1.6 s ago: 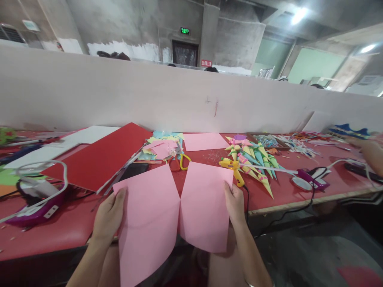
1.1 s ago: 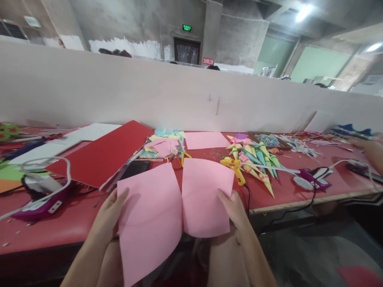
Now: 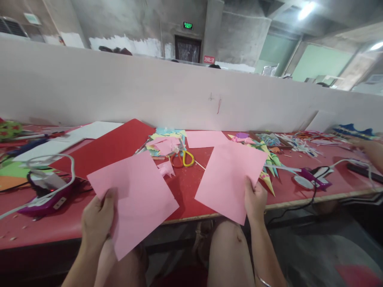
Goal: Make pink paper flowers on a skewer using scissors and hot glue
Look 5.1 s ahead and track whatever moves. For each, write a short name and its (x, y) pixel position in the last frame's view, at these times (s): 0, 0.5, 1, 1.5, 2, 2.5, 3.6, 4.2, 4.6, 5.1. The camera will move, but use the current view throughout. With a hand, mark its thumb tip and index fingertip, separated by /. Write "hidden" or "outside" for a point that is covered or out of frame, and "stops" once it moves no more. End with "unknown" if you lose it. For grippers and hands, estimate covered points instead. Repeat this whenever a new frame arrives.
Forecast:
pink paper sheet: (136, 199) (159, 199) (160, 210) (160, 209) (171, 213) (189, 208) (190, 195) stops
pink paper half sheet: (230, 180) (219, 128) (200, 126) (194, 142) (198, 142) stops
left hand: (115, 192)/(118, 197) (136, 195)/(138, 195) (138, 201)/(140, 200) (138, 201)/(140, 202) (154, 195)/(156, 200) (153, 241)/(178, 214) (173, 204)/(175, 202) (173, 203)/(175, 203) (173, 205)/(174, 203) (176, 209)/(180, 198)
right hand: (245, 177)/(240, 183) (233, 134)/(229, 131) (201, 127)/(195, 124) (203, 150)/(197, 145) (196, 209)/(186, 192) (209, 216)/(201, 212) (206, 190)/(211, 201) (206, 189)/(210, 199) (211, 192)/(211, 194) (210, 193)/(208, 193)

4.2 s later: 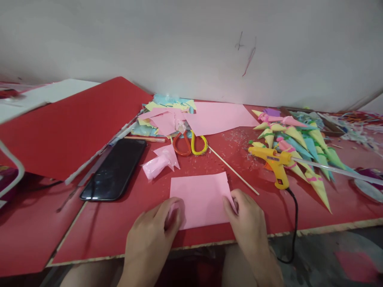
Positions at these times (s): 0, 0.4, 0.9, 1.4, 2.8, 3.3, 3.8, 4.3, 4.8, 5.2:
pink paper sheet: (200, 199) (201, 200) (200, 201) (197, 201) (201, 199) (200, 199) (201, 207) (219, 242) outside outside
left hand: (176, 210)/(178, 205) (176, 211)/(176, 205) (180, 219)/(186, 200) (175, 229)/(182, 195) (174, 225)/(180, 190) (162, 222)/(179, 192) (172, 233)/(179, 192) (214, 233)/(209, 241) (182, 249)/(173, 262) (228, 264)/(216, 257)
right hand: (227, 194)/(230, 206) (232, 197)/(231, 199) (231, 197)/(226, 195) (230, 196)/(225, 197) (238, 236)/(230, 220) (241, 228)/(235, 215) (216, 236)/(212, 218) (220, 238)/(221, 244) (242, 256)/(236, 262) (269, 269)/(252, 269)

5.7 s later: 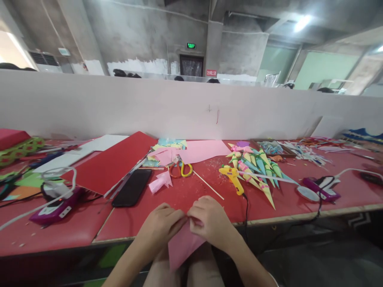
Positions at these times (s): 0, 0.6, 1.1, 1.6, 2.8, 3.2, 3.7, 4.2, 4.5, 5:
pink paper sheet: (183, 243) (171, 225) (173, 231) (176, 219) (173, 209) (174, 218) (175, 206) (177, 208) (172, 217) (176, 215)
left hand: (187, 216)/(181, 225) (161, 209)/(159, 220) (173, 207)/(170, 215) (165, 203)/(167, 196) (182, 227)/(181, 217) (175, 224)/(182, 207) (149, 203)/(147, 195) (163, 184)/(166, 193) (166, 186)/(162, 199) (164, 187)/(162, 199)
right hand: (191, 216)/(192, 222) (195, 205)/(190, 197) (174, 208)/(177, 216) (183, 203)/(185, 209) (173, 217)/(181, 214) (171, 221)/(179, 212) (199, 195)/(197, 201) (197, 196)/(195, 207) (197, 194)/(194, 200) (199, 192)/(203, 207)

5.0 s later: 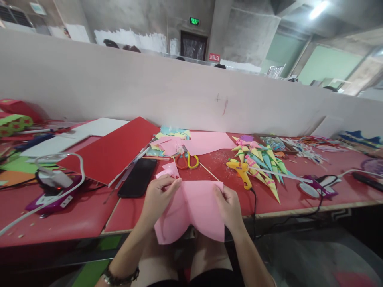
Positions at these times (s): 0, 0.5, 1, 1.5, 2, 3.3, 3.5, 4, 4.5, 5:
pink paper sheet: (191, 209) (210, 191) (212, 192) (214, 186) (222, 187) (203, 201) (204, 201) (204, 205) (204, 199) (205, 200)
small pink paper piece: hidden (172, 200) (180, 204) (179, 183) (175, 163) (183, 168) stops
left hand: (178, 180)/(175, 192) (162, 180)/(163, 175) (176, 202)/(175, 200) (178, 187)/(180, 192) (167, 167)/(170, 170) (191, 214)/(195, 193) (191, 215)/(194, 195) (192, 218)/(197, 192) (197, 211)/(198, 189) unknown
right hand: (214, 186)/(217, 201) (225, 178)/(220, 188) (217, 189)/(214, 186) (212, 191)/(208, 196) (225, 189)/(224, 198) (218, 196)/(209, 190) (222, 207)/(210, 205) (220, 211)/(212, 212) (212, 204)/(212, 207) (215, 207)/(216, 212)

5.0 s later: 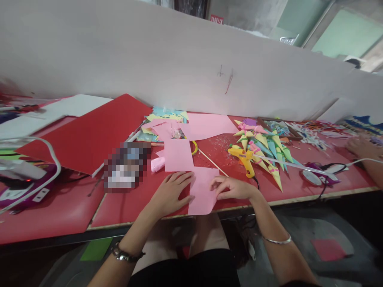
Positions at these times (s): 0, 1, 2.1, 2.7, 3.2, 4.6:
right hand: (214, 199)/(215, 202) (195, 182)/(199, 184) (195, 179)/(198, 180) (197, 177)/(199, 180) (197, 176)/(198, 180) (207, 193)/(198, 186)

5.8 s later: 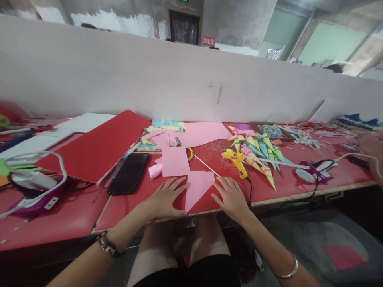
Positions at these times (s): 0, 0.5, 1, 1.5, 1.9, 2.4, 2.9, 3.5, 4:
pink paper sheet: (197, 186) (196, 186) (194, 200) (192, 198) (190, 201) (191, 195) (191, 194) (193, 191) (189, 194)
right hand: (213, 193)/(213, 183) (204, 199)/(201, 185) (203, 222)/(197, 196) (198, 216)/(191, 203) (199, 213)/(189, 205) (195, 204)/(198, 203) (194, 196)/(200, 200) (194, 197)/(200, 198) (197, 198)/(196, 187)

